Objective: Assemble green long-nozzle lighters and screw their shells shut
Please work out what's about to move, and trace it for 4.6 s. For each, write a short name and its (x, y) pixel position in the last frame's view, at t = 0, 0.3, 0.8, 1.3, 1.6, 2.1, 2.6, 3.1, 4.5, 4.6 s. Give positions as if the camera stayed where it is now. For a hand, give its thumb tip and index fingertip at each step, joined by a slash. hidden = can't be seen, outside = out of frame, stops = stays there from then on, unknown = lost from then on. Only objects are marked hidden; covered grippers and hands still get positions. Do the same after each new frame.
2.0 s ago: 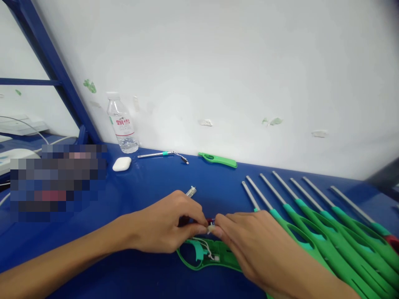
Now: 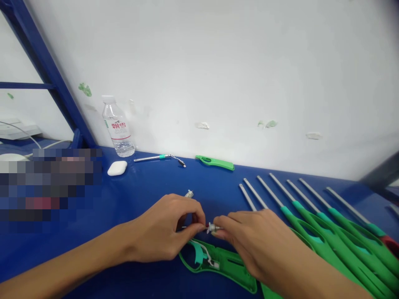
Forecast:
open green lighter shell with teal trigger: (217, 260) (217, 260) (217, 260) (217, 260) (217, 260) (208, 260) stops
clear fuel tank with white valve: (220, 228) (220, 227) (221, 230) (220, 243) (221, 245) (221, 250) stops
left hand: (202, 227)/(202, 234) (202, 228)/(202, 235) (203, 229)/(203, 238) (187, 228)/(183, 235) (170, 237)/(166, 238) (169, 253)/(168, 244) (169, 259)/(172, 243) (173, 257)/(172, 241) (173, 244)/(169, 241) (166, 249)/(169, 242)
right hand: (225, 230)/(220, 242) (224, 229)/(220, 241) (225, 234)/(223, 247) (216, 248)/(225, 258) (215, 253)/(220, 256) (214, 261)/(211, 239) (214, 264)/(210, 241) (215, 262)/(211, 242) (215, 263)/(211, 240) (214, 264)/(211, 239)

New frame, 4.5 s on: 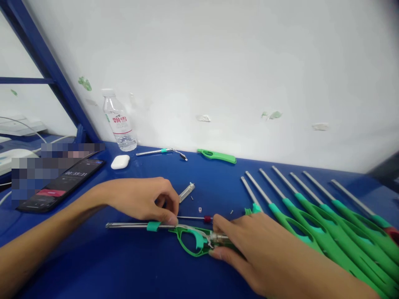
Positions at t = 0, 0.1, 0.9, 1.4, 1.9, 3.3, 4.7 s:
open green lighter shell with teal trigger: (209, 247) (210, 247) (210, 246) (213, 244) (218, 239) (231, 252) (231, 255)
metal nozzle tube with teal collar: (141, 226) (138, 228) (142, 223) (145, 220) (152, 209) (173, 203) (174, 201)
clear fuel tank with white valve: (222, 238) (222, 239) (222, 238) (224, 232) (226, 214) hidden hidden
left hand: (175, 232)/(171, 230) (168, 236)/(171, 230) (170, 224)/(173, 224) (174, 220)/(184, 223) (185, 210)/(195, 212) (197, 215)/(205, 218) (198, 213)/(205, 213)
right hand: (215, 250)/(212, 229) (215, 250)/(211, 227) (214, 252)/(210, 228) (219, 240)/(217, 239) (215, 213)/(222, 213) (215, 213)/(208, 217) (221, 216)/(210, 218)

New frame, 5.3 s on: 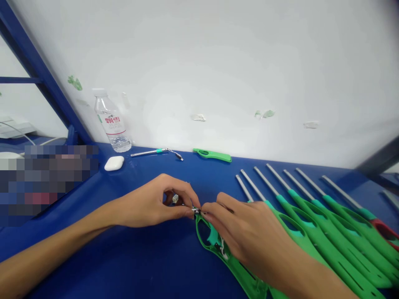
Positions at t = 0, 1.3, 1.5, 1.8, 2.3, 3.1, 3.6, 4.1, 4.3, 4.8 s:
metal nozzle tube with teal collar: (168, 202) (168, 203) (168, 204) (167, 205) (167, 206) stops
clear fuel tank with white valve: hidden (237, 205) (237, 215) (232, 228) (229, 242) stops
left hand: (196, 213)/(199, 214) (197, 214)/(201, 214) (195, 214)/(199, 214) (193, 217)/(196, 218) (185, 225)/(188, 225) (184, 236)/(188, 224) (190, 239)/(181, 222) (176, 228)/(183, 236) (178, 224)/(185, 238) (178, 227)/(185, 228)
right hand: (216, 217)/(206, 220) (218, 199)/(209, 194) (206, 225)/(219, 223) (206, 254)/(214, 233) (205, 265)/(211, 247) (207, 261)/(211, 245) (206, 262)/(210, 244) stops

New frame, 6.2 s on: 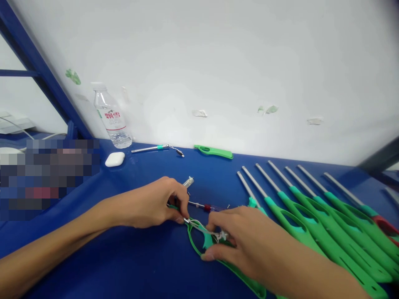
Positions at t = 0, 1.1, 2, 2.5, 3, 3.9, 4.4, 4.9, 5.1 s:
metal nozzle tube with teal collar: (167, 205) (167, 208) (155, 220) (151, 221) (151, 222) (155, 216) stops
clear fuel tank with white valve: (231, 239) (231, 240) (230, 243) (232, 225) (228, 235) (233, 229) (232, 237) stops
left hand: (185, 224)/(185, 224) (181, 218)/(189, 226) (178, 232)/(186, 228) (177, 235)/(189, 226) (177, 236)/(189, 230) (175, 231)/(188, 217) (181, 228)/(179, 234) (177, 223)/(177, 236) (178, 222)/(177, 235)
right hand: (204, 259)/(216, 246) (205, 257)/(215, 246) (200, 263)/(216, 254) (204, 231)/(207, 226) (200, 258)/(205, 237) (221, 248)/(209, 219) (219, 262)/(207, 233) (217, 263)/(208, 236) (218, 261)/(208, 237)

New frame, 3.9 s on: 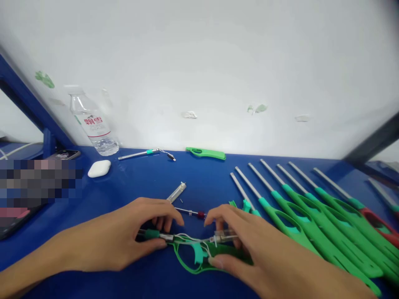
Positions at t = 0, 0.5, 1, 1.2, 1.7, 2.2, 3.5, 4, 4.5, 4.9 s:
open green lighter shell with teal trigger: (216, 254) (216, 259) (218, 258) (217, 259) (217, 259) (216, 259) (214, 261) stops
metal nozzle tube with teal collar: (142, 233) (140, 232) (142, 234) (143, 234) (142, 234) (141, 231) (140, 241) stops
clear fuel tank with white valve: (227, 238) (227, 246) (229, 247) (228, 247) (229, 246) (227, 246) (227, 246) (227, 247) (225, 249) (226, 238)
left hand: (166, 247)/(180, 228) (172, 243)/(170, 248) (167, 238)/(168, 251) (168, 236)/(168, 251) (165, 237)/(174, 243) (163, 237)/(174, 242) (174, 246)/(186, 250) (178, 251)/(187, 245) (179, 249)/(186, 253) (179, 246)/(186, 248)
right hand: (216, 260)/(202, 228) (215, 274)/(201, 244) (212, 275)/(202, 246) (213, 273)/(203, 247) (211, 276)/(203, 246) (214, 272)/(200, 246) (214, 275)/(200, 250) (213, 275)/(198, 250) (213, 276)/(200, 257) (209, 244)/(202, 241)

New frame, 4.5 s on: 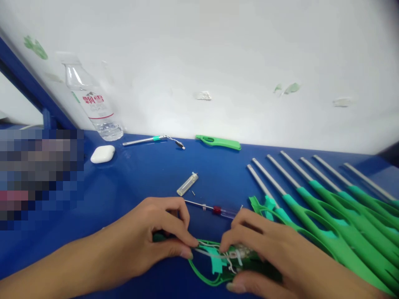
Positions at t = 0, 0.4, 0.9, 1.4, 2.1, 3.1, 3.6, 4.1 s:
metal nozzle tube with teal collar: (150, 236) (150, 238) (149, 239) (149, 238) (150, 239) (151, 238) (145, 240) (142, 239)
clear fuel tank with white valve: (247, 251) (251, 240) (252, 242) (252, 242) (256, 241) (249, 238) (249, 243) (245, 246)
left hand: (194, 249)/(203, 254) (195, 245)/(204, 249) (188, 245)/(215, 257) (191, 247)/(214, 260) (191, 246)/(207, 262) (189, 245)/(207, 257) (207, 237)/(225, 237) (205, 237)/(218, 251)
right hand: (232, 280)/(218, 258) (229, 244)/(220, 240) (227, 248)/(222, 242) (227, 243)/(226, 245) (228, 239)/(236, 247) (231, 246)/(224, 236) (232, 247)/(221, 234) (230, 254)/(231, 255)

